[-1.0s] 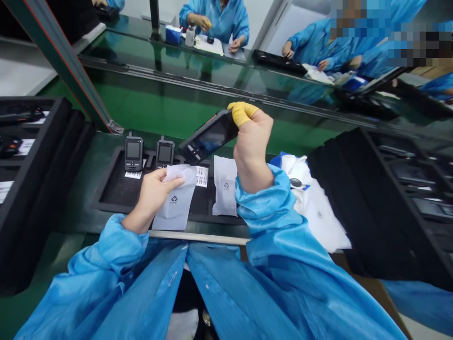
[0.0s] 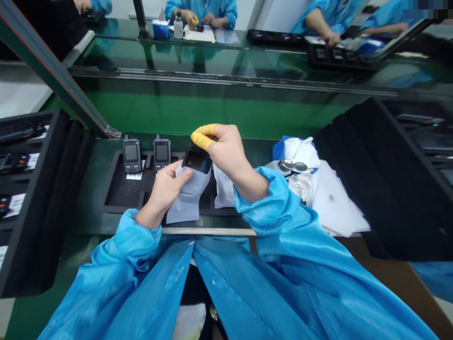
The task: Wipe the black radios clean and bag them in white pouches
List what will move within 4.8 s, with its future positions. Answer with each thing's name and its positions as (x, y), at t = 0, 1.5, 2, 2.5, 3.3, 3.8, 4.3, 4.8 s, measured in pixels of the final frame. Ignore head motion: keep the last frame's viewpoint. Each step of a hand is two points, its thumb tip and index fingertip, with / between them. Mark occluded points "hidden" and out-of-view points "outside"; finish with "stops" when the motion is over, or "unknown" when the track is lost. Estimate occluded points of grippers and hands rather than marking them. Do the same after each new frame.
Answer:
black radio: (162, 153) (162, 153) (162, 153) (162, 153) (162, 153) (167, 157) (164, 119) (168, 131)
white pouch: (188, 194) (200, 177) (195, 182) stops
white pouch: hidden hidden (331, 189) (334, 192) (161, 183) (141, 190) (144, 181) (148, 176)
left hand: (196, 168)/(195, 164) (199, 130)/(200, 145) (199, 145)/(187, 141) (204, 155)/(195, 144) (154, 169)/(156, 167) (137, 172)/(139, 175) (146, 169)/(146, 176) (152, 170)/(150, 177)
right hand: (191, 137)/(190, 138) (378, 147)/(377, 138) (332, 182)/(336, 184) (364, 178)/(371, 180) (172, 170)/(175, 170) (156, 139)/(157, 141) (171, 72)/(169, 74) (183, 85)/(182, 87)

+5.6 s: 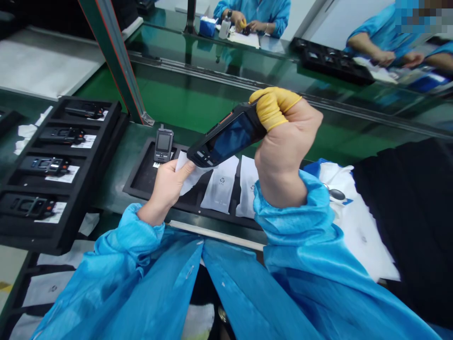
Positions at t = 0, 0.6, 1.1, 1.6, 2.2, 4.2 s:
black radio: (226, 138) (232, 138) (240, 129) (248, 133) (231, 152) hidden
white pouch: (190, 174) (199, 173) (204, 168) (213, 171) (225, 172) (199, 155)
left hand: (196, 161)/(192, 171) (211, 169)/(206, 153) (213, 160)/(204, 166) (221, 167)/(218, 158) (216, 147)/(219, 155) (212, 179)/(196, 143)
right hand: (263, 95)/(251, 93) (254, 87)/(246, 95) (272, 71)/(258, 86) (270, 75)/(258, 89) (225, 130)/(223, 132) (395, 228)/(399, 226)

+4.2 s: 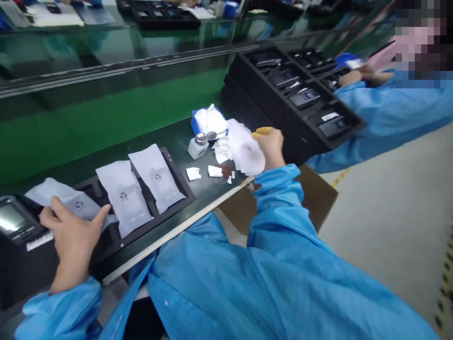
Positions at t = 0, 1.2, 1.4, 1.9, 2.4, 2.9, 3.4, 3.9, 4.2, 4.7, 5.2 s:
black radio: (14, 222) (14, 222) (14, 222) (17, 224) outside hidden hidden hidden hidden hidden hidden
white pouch: (71, 201) (61, 243) stops
white pouch: (246, 149) (92, 210) outside outside outside outside outside outside outside outside outside
left hand: (111, 209)/(55, 193) (20, 221)/(66, 197) outside outside outside outside outside outside outside outside outside
right hand: (253, 136)/(254, 133) (84, 208)/(90, 198) (61, 212)/(60, 207) outside/(22, 202) unknown

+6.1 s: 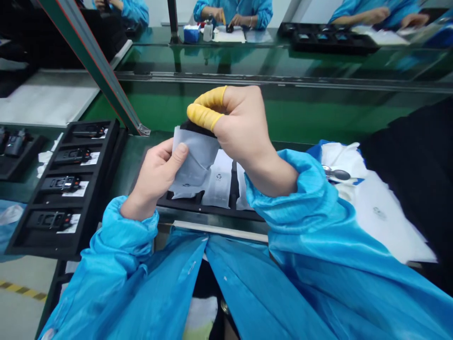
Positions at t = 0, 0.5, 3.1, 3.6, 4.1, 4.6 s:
white pouch: (193, 161) (156, 135) hidden hidden hidden (167, 192)
black foam tray: hidden hidden outside outside outside (245, 170)
black radio: hidden hidden outside outside outside (297, 183)
black radio: hidden hidden outside outside outside (244, 166)
left hand: (187, 143)/(195, 150) (145, 119)/(149, 146) outside outside outside (229, 188)/(228, 188)
right hand: (185, 106)/(192, 117) (193, 117)/(191, 102) outside outside outside (342, 217)/(336, 184)

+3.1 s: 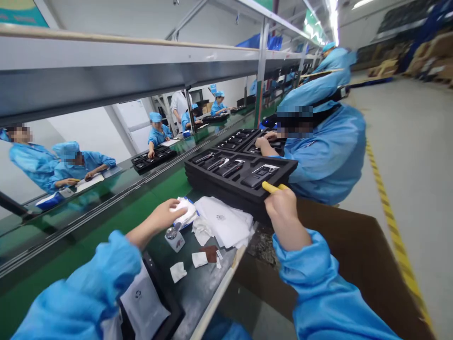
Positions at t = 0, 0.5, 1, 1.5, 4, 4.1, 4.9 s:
black foam tray: (237, 168) (234, 175) (194, 192) outside outside outside outside
black radio: (259, 175) (249, 184) (226, 205) (138, 287) (152, 297) (146, 302) (147, 292)
black radio: (231, 168) (223, 171) (184, 187) outside outside outside outside
black radio: (214, 162) (210, 163) (160, 181) outside outside outside outside
black radio: (202, 158) (200, 159) (136, 178) outside outside outside outside
left hand: (188, 208)/(182, 204) (217, 173)/(217, 176) (183, 194)/(179, 193) outside unknown
right hand: (262, 185)/(273, 184) (253, 193)/(262, 194) (233, 224)/(239, 210) (150, 303)/(149, 267) (157, 303)/(172, 272) (158, 305)/(175, 274) (161, 295)/(167, 269)

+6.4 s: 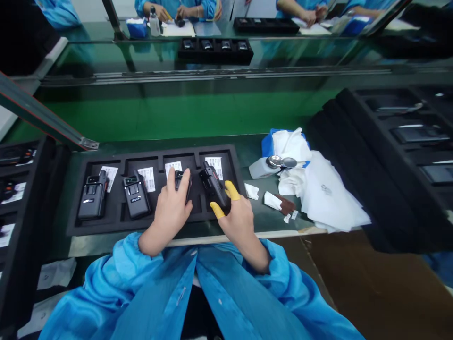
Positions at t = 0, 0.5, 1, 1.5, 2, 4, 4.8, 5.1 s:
black radio: (214, 187) (210, 191) (209, 190) (223, 188) (225, 190) (215, 158) (212, 160) (212, 160)
black radio: (182, 184) (181, 190) (184, 188) (185, 198) (171, 186) (179, 160) (176, 163) (176, 163)
black radio: (93, 196) (93, 196) (93, 196) (93, 196) (93, 196) (93, 196) (98, 194) (108, 193)
left hand: (186, 199)/(185, 170) (185, 199)/(188, 187) (197, 207)/(183, 177) (187, 200)/(182, 182) (187, 194)/(171, 178) (181, 157)/(175, 145) (114, 203)/(89, 186) (114, 204)/(93, 182)
right hand: (214, 201)/(225, 182) (210, 204)/(226, 177) (205, 198)/(217, 179) (218, 200)/(225, 186) (225, 200)/(227, 187) (215, 159)/(219, 149) (134, 214)/(146, 191) (135, 212)/(150, 190)

